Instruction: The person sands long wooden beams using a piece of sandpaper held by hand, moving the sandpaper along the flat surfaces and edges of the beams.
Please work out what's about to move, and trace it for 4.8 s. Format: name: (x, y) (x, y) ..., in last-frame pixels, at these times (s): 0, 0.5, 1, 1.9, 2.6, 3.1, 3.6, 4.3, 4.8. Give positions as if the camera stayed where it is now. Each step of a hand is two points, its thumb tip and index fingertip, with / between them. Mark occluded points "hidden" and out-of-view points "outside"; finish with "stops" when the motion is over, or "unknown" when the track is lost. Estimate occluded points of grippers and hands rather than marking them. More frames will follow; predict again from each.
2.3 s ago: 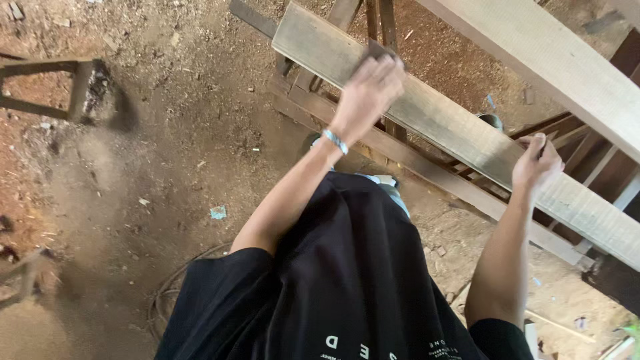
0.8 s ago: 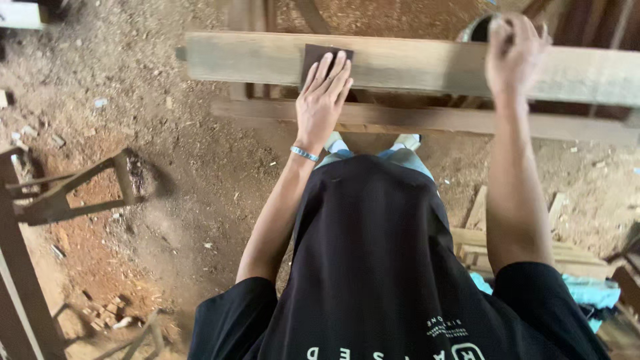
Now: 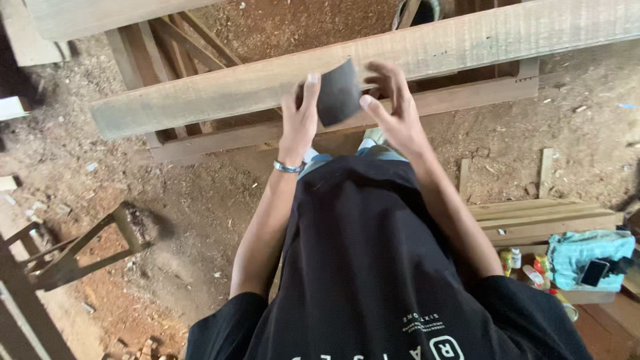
dark square piece of sandpaper: (337, 94) (449, 34) (446, 28) (392, 43) (262, 57) (236, 66) (440, 52) (471, 44) (432, 35)
left hand: (314, 75)/(325, 86) (310, 80)/(293, 52) (315, 96)/(299, 64) (107, 102)/(99, 93) (75, 93)/(91, 88) (90, 91)/(111, 91) (100, 58)/(91, 48) (332, 21)/(316, 47) (311, 23)/(294, 58)
right hand: (364, 101)/(368, 67) (455, 56)/(443, 43) (382, 44)/(387, 17) (383, 58)/(392, 26) (269, 81)/(278, 89) (227, 74)/(225, 61) (438, 49)/(435, 40) (458, 63)/(456, 32) (409, 52)/(418, 18)

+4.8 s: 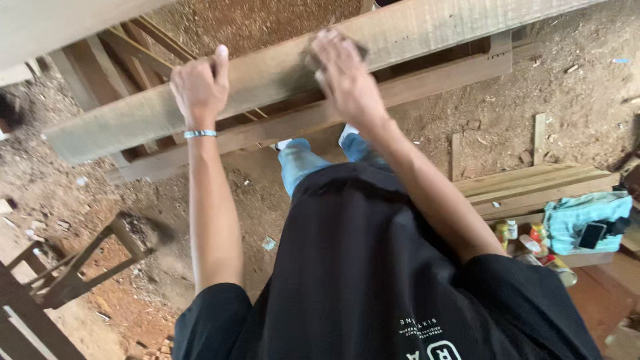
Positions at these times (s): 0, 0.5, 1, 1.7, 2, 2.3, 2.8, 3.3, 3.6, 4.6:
dark square piece of sandpaper: (337, 52) (436, 15) (412, 51) (329, 73) (302, 51) (260, 104) (239, 87) (328, 63) (295, 108) (352, 101)
left hand: (225, 52)/(219, 87) (214, 55)/(223, 85) (205, 56)/(218, 84) (198, 60)/(205, 90) (197, 63)/(205, 90) (197, 68)/(204, 92) (206, 74)/(211, 87) (202, 80)/(211, 90) (204, 78)/(213, 90) (347, 108)/(347, 106)
right hand: (318, 71)/(319, 37) (411, 30)/outside (406, 73)/(402, 45) (325, 105)/(317, 81) (282, 70)/(283, 46) (270, 115)/(242, 99) (232, 82)/(229, 58) (315, 75)/(338, 53) (298, 123)/(289, 104) (364, 94)/(359, 98)

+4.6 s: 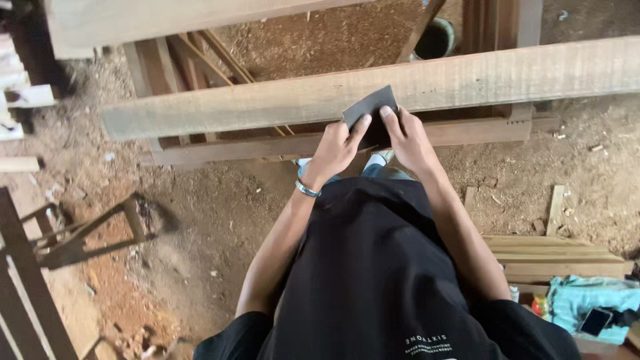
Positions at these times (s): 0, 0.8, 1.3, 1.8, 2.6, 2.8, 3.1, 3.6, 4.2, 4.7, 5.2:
dark square piece of sandpaper: (372, 113) (353, 111) (330, 123) (345, 108) (295, 102) (310, 91) (300, 100) (314, 97) (280, 97) (289, 101) (303, 103)
left hand: (366, 117)/(366, 116) (348, 127)/(348, 132) (330, 135)/(339, 110) (349, 119)/(361, 99) (301, 117)/(305, 94) (322, 107)/(321, 84) (302, 106)/(306, 84) (314, 109)/(321, 85) (286, 108)/(286, 88) (314, 109)/(307, 92) (307, 121)/(305, 97)
right hand: (385, 108)/(379, 111) (382, 104)/(374, 124) (434, 79)/(417, 82) (455, 26)/(444, 29) (447, 27)/(440, 39) (446, 31)/(442, 41) (446, 30)/(439, 40) (446, 29)/(441, 39) (447, 32)/(442, 40) (439, 26)/(436, 39) (440, 22)/(433, 32)

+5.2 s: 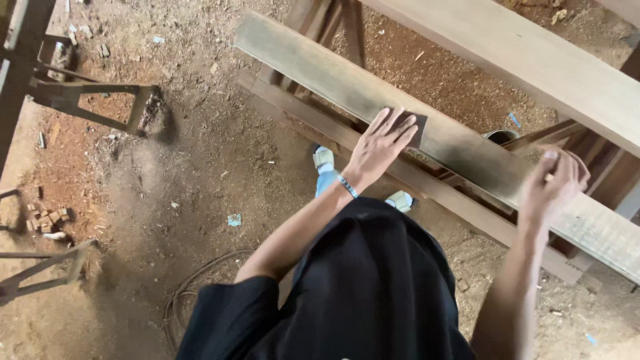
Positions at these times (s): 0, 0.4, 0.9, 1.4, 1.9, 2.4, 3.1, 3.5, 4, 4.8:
dark square piece of sandpaper: (405, 128) (383, 105) (345, 87) (273, 44) (264, 41) (274, 52) (261, 48) (276, 56) (279, 58) (302, 73)
left hand: (395, 143)/(412, 126) (380, 120)/(390, 100) (334, 104)/(354, 87) (274, 57)/(280, 34) (267, 56)/(284, 35) (275, 66)/(284, 60) (276, 61)/(268, 29) (288, 72)/(282, 45) (285, 68)/(291, 47) (305, 86)/(314, 71)
right hand: (554, 154)/(539, 156) (476, 104)/(472, 105) (482, 112)/(481, 121) (481, 110)/(482, 121) (480, 105)/(478, 120) (480, 114)/(479, 130) (480, 130)/(481, 142) (489, 153)/(491, 159) (502, 146)/(505, 159) (506, 146)/(497, 155)

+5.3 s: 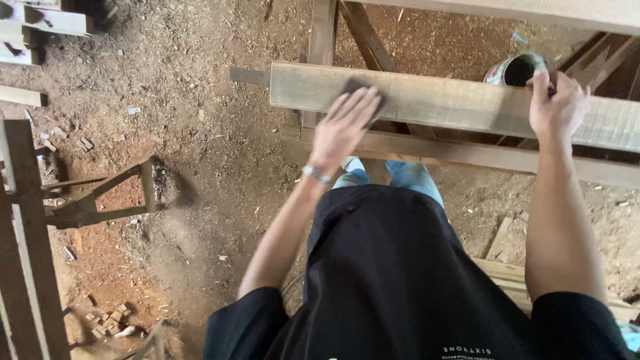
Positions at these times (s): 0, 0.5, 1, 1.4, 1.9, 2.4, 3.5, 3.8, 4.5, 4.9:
dark square piece of sandpaper: (363, 101) (343, 91) (317, 82) (272, 87) (276, 97) (317, 91) (288, 73) (281, 68) (325, 78) (338, 63)
left hand: (361, 118)/(376, 96) (360, 101)/(355, 78) (339, 92)/(327, 67) (293, 93)/(279, 73) (295, 111)/(284, 90) (335, 102)/(329, 80) (310, 80)/(291, 63) (303, 64)/(282, 50) (336, 93)/(334, 69) (352, 75)/(343, 50)
right hand: (539, 83)/(536, 91) (538, 71)/(533, 86) (532, 72)/(532, 86) (535, 73)/(526, 79) (526, 77)/(519, 95) (508, 79)/(516, 84) (513, 66)/(513, 74) (513, 69)/(513, 70) (528, 65)/(530, 70) (530, 67)/(534, 77)

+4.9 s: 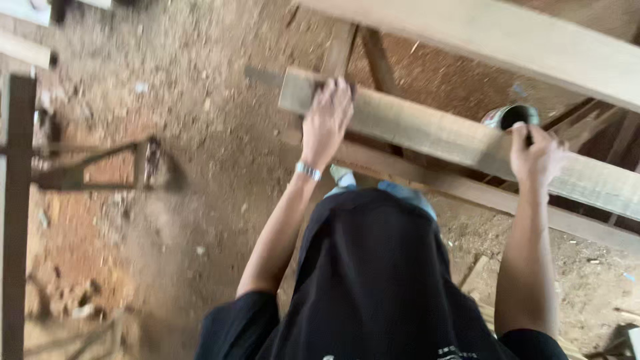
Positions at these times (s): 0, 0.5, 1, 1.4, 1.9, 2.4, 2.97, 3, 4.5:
dark square piece of sandpaper: (335, 94) (306, 98) (281, 109) (289, 107) (287, 87) (272, 92) (267, 99) (266, 99) (275, 82)
left hand: (347, 107)/(342, 83) (327, 104)/(322, 86) (296, 115)/(293, 99) (300, 111)/(298, 96) (307, 93)/(301, 75) (294, 98)/(289, 84) (288, 104)/(282, 88) (288, 105)/(282, 89) (298, 90)/(293, 71)
right hand: (520, 128)/(523, 137) (517, 136)/(522, 142) (519, 145)/(525, 152) (525, 141)/(530, 150) (531, 148)/(533, 150) (536, 151)/(536, 152) (549, 150)/(550, 150) (550, 149)/(551, 150) (521, 150)/(524, 147)

